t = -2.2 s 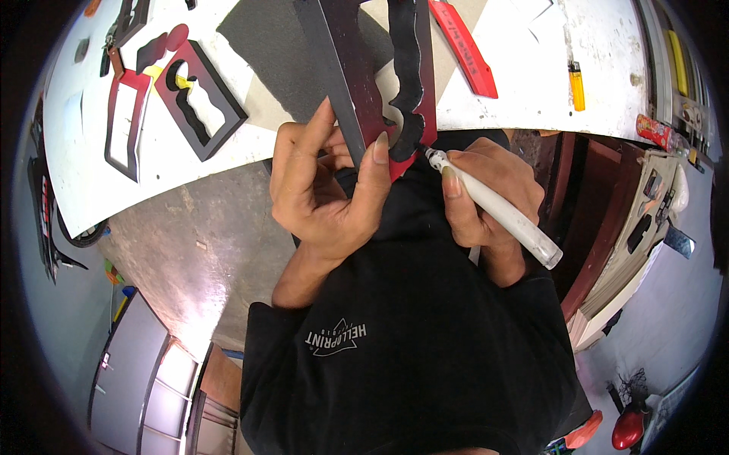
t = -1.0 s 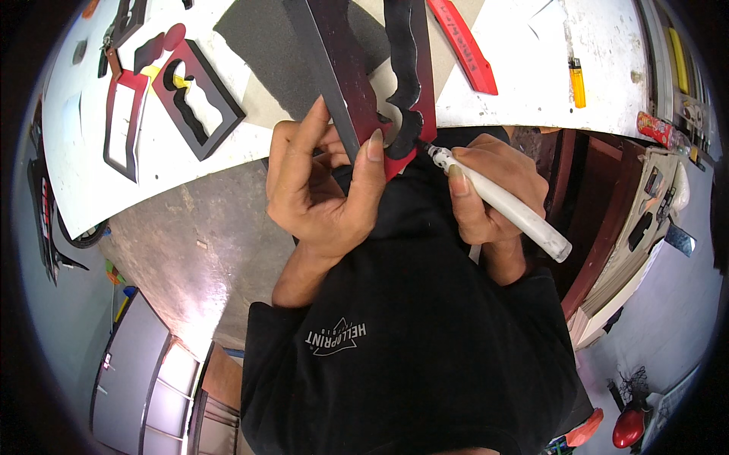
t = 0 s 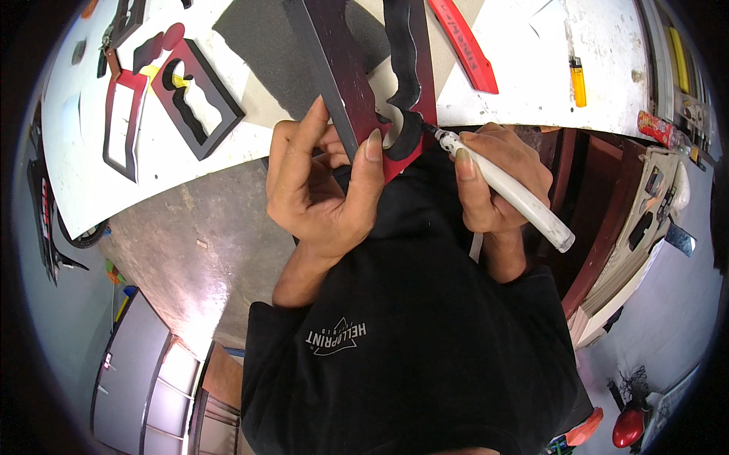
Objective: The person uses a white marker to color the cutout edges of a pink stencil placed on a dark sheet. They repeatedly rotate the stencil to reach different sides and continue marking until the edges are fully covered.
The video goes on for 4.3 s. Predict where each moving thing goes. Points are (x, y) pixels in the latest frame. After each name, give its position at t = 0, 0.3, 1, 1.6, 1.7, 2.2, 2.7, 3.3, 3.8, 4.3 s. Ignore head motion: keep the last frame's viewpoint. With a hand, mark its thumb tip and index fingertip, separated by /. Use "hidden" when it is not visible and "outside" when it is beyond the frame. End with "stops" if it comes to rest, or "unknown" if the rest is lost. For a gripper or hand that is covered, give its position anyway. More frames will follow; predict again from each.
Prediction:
pink and black foam stencil: (369, 68) (369, 69) (369, 70) (368, 71) (369, 71) (370, 71) (377, 76) (377, 75) (360, 72) (341, 90)
white marker: (503, 188) (503, 186) (506, 187) (500, 183) (502, 185) (501, 184) (501, 177) (492, 176) (483, 206) (537, 173)
left hand: (371, 137)/(322, 91) (371, 138)/(325, 90) (372, 136)/(323, 89) (370, 137)/(323, 90) (371, 137)/(322, 91) (371, 137)/(325, 91) (354, 129)/(328, 87) (351, 126)/(328, 85) (336, 118)/(322, 83) (365, 137)/(344, 102)
right hand: (456, 147)/(465, 133) (459, 150)/(466, 128) (460, 146)/(469, 129) (457, 149)/(465, 123) (458, 153)/(465, 125) (457, 145)/(467, 128) (455, 151)/(465, 131) (445, 154)/(453, 125) (439, 198)/(446, 166) (493, 159)/(546, 121)

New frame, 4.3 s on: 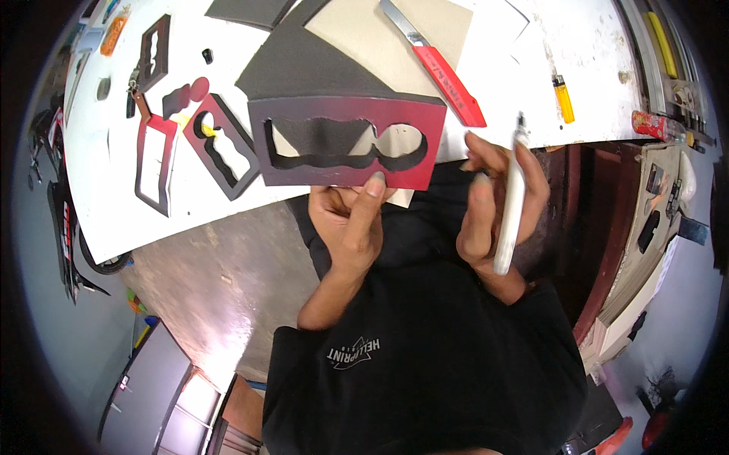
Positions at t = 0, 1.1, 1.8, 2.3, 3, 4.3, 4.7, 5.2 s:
pink and black foam stencil: (347, 141) (407, 171) (404, 167) (401, 164) (395, 164) (386, 132) stops
white marker: (514, 193) (472, 127) (462, 120) (460, 120) (462, 119) (437, 197) stops
left hand: (370, 179)/(351, 151) (349, 172)/(360, 144) (350, 164)/(362, 141) (344, 163)/(359, 142) (336, 163)/(350, 139) (358, 173)/(335, 130) stops
right hand: (475, 187)/(517, 147) (417, 122)/(454, 68) (416, 116)/(445, 68) (417, 114)/(439, 68) (424, 113)/(447, 63) (399, 170)/(417, 148) stops

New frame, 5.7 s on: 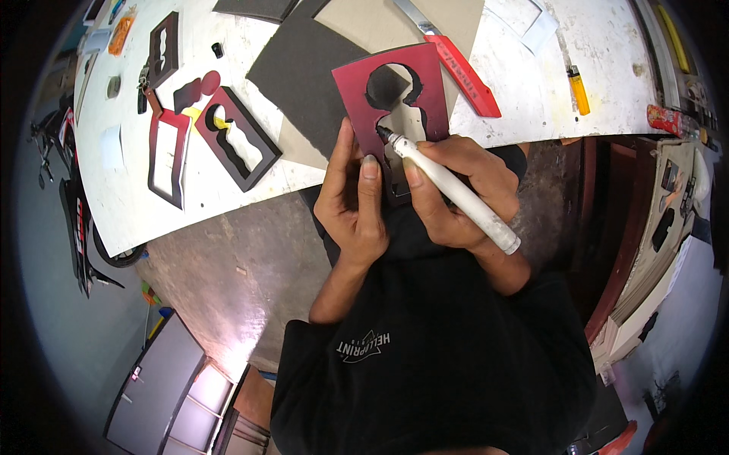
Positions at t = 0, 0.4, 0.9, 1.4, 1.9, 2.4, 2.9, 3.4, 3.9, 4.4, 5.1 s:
white marker: (453, 191) (453, 193) (456, 195) (461, 199) (462, 202) (463, 207) (463, 208) (464, 224) (461, 220) (466, 218) (469, 215)
right hand: (414, 166)/(424, 141) (414, 166)/(425, 144) (416, 168)/(426, 147) (418, 171)/(428, 154) (418, 177)/(427, 161) (419, 183)/(426, 166) (419, 186)/(427, 173) (425, 199)/(432, 185) (418, 197)/(426, 184) (423, 198)/(429, 188) (426, 199)/(432, 187)

